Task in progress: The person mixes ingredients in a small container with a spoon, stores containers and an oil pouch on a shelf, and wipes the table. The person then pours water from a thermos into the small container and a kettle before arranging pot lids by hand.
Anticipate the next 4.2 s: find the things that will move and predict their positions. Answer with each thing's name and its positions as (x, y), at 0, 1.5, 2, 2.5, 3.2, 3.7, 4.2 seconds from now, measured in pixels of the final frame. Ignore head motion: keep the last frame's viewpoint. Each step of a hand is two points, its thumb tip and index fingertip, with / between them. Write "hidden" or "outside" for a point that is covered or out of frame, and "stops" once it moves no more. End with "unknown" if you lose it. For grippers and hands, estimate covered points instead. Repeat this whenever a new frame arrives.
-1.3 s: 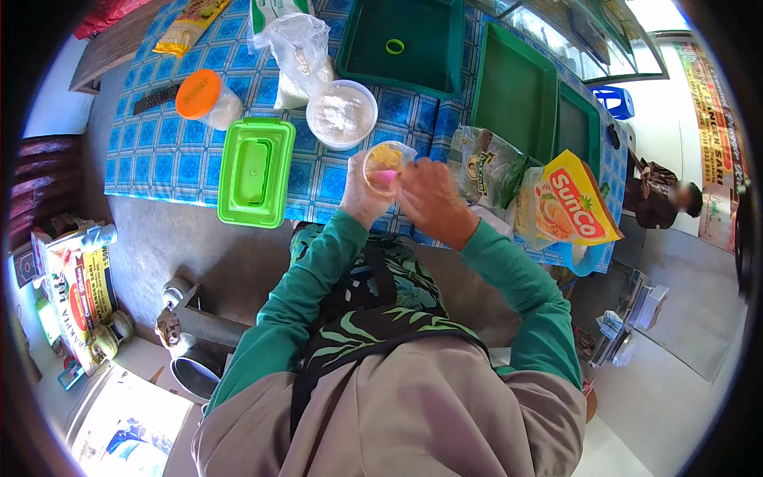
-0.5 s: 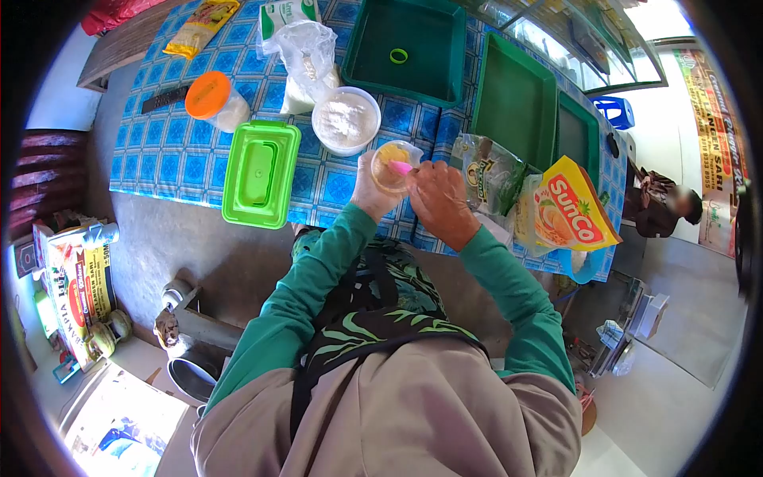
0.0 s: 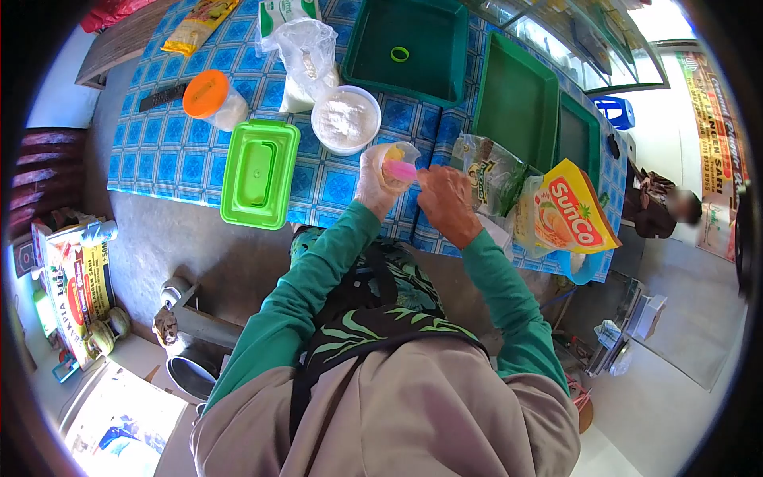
pink plastic spoon: (405, 172) (424, 170) (404, 165) (421, 171) (428, 160) (417, 139) (389, 105)
left hand: (378, 148)/(398, 146) (380, 145)/(406, 151) (379, 141)/(403, 145) (379, 140)/(404, 149) (357, 172)/(381, 188) (360, 182)/(379, 192) (353, 181)/(374, 187)
right hand: (426, 191)/(421, 177) (440, 179)/(444, 176) (416, 170)/(418, 168) (437, 185)/(434, 178) (451, 178)/(447, 170) (444, 158)/(438, 150) (412, 129)/(409, 115)

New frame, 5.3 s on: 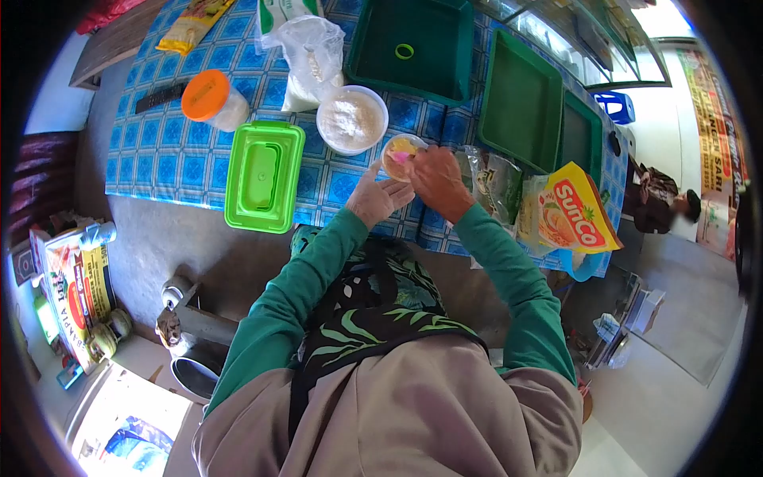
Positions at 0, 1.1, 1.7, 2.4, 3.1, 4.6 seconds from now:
pink plastic spoon: (403, 156) (420, 162) (405, 124) (416, 153) (426, 152) (426, 152)
plastic box with bright green lid: (265, 176) (265, 176) (265, 176) (265, 176) (265, 176) (435, 333)
left hand: (377, 162)/(403, 178) (378, 149)/(405, 159) (377, 142)/(400, 154) (376, 145)/(402, 161) (319, 192)/(325, 185) (416, 331)/(429, 322)
right hand: (410, 169)/(414, 168) (440, 171)/(437, 164) (435, 141)/(430, 132) (445, 162)/(440, 155) (390, 207)/(382, 191) (477, 352)/(473, 341)

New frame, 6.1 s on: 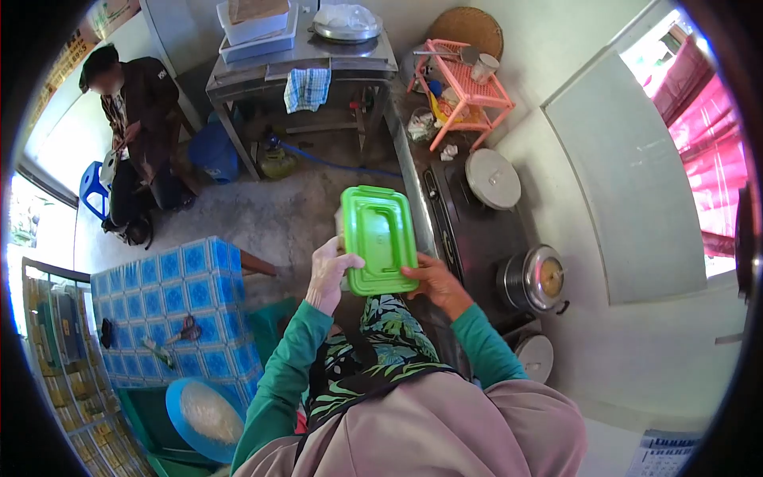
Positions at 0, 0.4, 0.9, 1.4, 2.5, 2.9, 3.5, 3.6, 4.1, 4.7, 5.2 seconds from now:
plastic box with bright green lid: (378, 240) (443, 94) (492, 74) (481, 82) stops
left hand: (360, 263)/(360, 245) (400, 79)/(392, 100) (289, 191)/(304, 202) (293, 246)/(308, 242) outside outside outside outside outside outside outside
right hand: (404, 266)/(398, 259) (473, 117)/(468, 119) (486, 83)/(487, 83) (450, 93)/(452, 87) outside/(267, 474) outside outside outside outside outside outside

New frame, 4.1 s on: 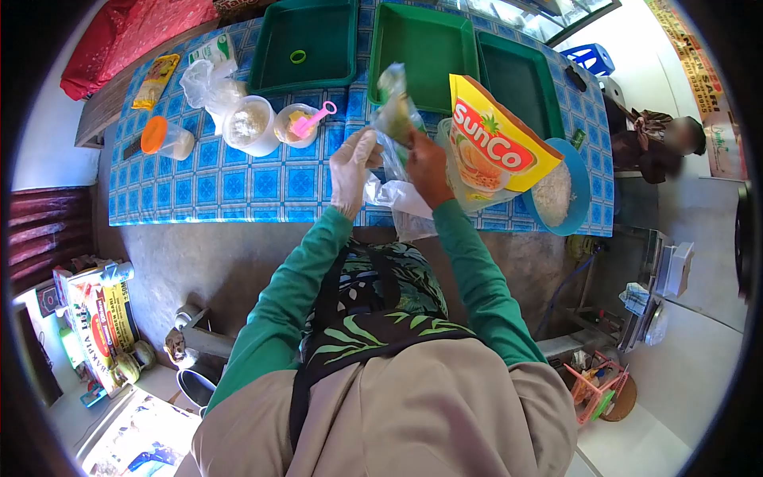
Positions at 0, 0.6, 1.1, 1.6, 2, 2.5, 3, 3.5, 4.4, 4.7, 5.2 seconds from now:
clear and green plastic bags: (398, 113) (428, 215) (412, 229) (445, 245) (385, 200) (364, 152) (367, 121) (386, 137) (349, 181) (244, 202) (151, 180)
crumpled white paper strip: (393, 196) (368, 189) (371, 174) (367, 164) stops
left hand: (370, 133)/(376, 137) (356, 199)/(369, 191) (369, 173)/(377, 172) (428, 228)/(443, 201) (366, 153)/(385, 153) (358, 150)/(349, 108) (372, 150)/(345, 135) (366, 149)/(367, 140) (344, 201)/(354, 191) (212, 218)/(221, 216) (154, 169)/(157, 172)
right hand: (404, 159)/(403, 129) (443, 238)/(446, 229) (438, 247)/(444, 233) (465, 264)/(466, 244) (410, 204)/(414, 193) (369, 141)/(370, 133) (393, 136)/(403, 124) (400, 157)/(402, 151) (376, 230)/(365, 225) (290, 214)/(259, 207) (396, 229)/(393, 217)

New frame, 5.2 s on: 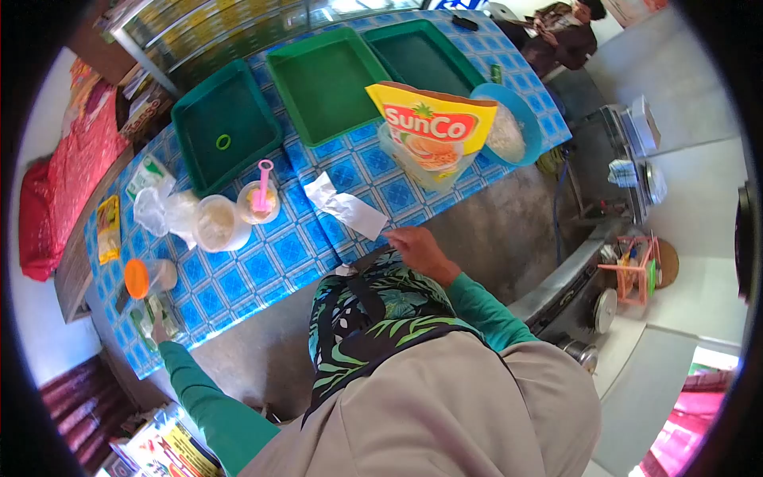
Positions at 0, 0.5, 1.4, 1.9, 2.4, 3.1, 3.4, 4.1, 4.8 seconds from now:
yellow SunCo oil pouch: (430, 131) (433, 128) (443, 148) (431, 132) (431, 132) (407, 170) (415, 167) (398, 111) (394, 106)
clear rectangular plastic tub: (423, 163) (423, 163) (420, 138) (420, 159) (406, 166) (402, 178) stops
small clear glass jar: hidden hidden hidden hidden (341, 105) (314, 120) stops
left hand: (153, 308)/(156, 309) (332, 210)/(330, 198) (423, 169)/(403, 154) (420, 172)/(400, 156) (403, 200)/(384, 189) (371, 167)/(345, 137) (385, 145)/(377, 131) (356, 121)/(356, 113) (339, 116)/(371, 97)
right hand: (394, 242)/(386, 234) (456, 137)/(457, 124) (485, 171)/(477, 158) (435, 112)/(420, 102) (356, 89)/(345, 81) (463, 161)/(449, 140) (430, 177)/(431, 165) (414, 103)/(416, 110) (391, 86)/(406, 94)

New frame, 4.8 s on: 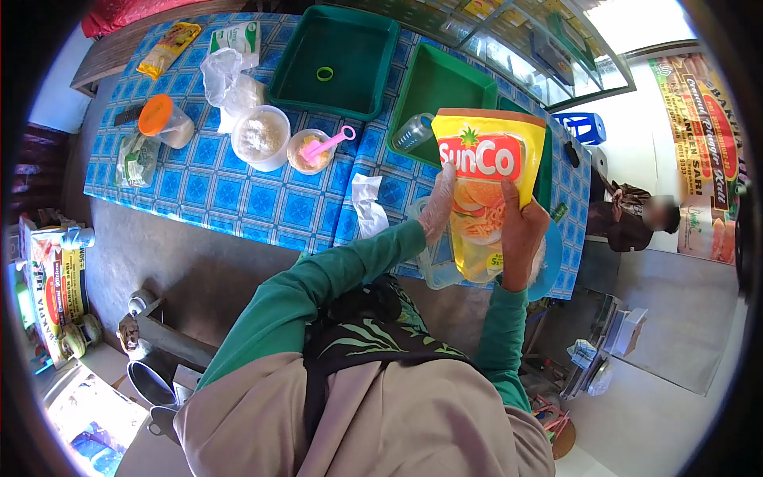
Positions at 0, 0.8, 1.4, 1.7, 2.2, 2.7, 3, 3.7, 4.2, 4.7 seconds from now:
yellow SunCo oil pouch: (484, 185) (485, 180) (492, 181) (497, 180) (502, 178) (506, 176) (506, 174) (504, 173) stops
left hand: (448, 159)/(478, 165) (450, 158)/(483, 167) (456, 157)/(494, 164) (461, 158)/(503, 164) (466, 158)/(508, 163) stops
right hand: (508, 182)/(508, 194) (507, 170)/(510, 182) (514, 168)/(519, 182) (518, 170)/(526, 188) (523, 167)/(534, 188) (527, 167)/(540, 190) (527, 165)/(540, 190) (525, 165)/(539, 181) (524, 163)/(540, 177) (523, 160)/(540, 174)

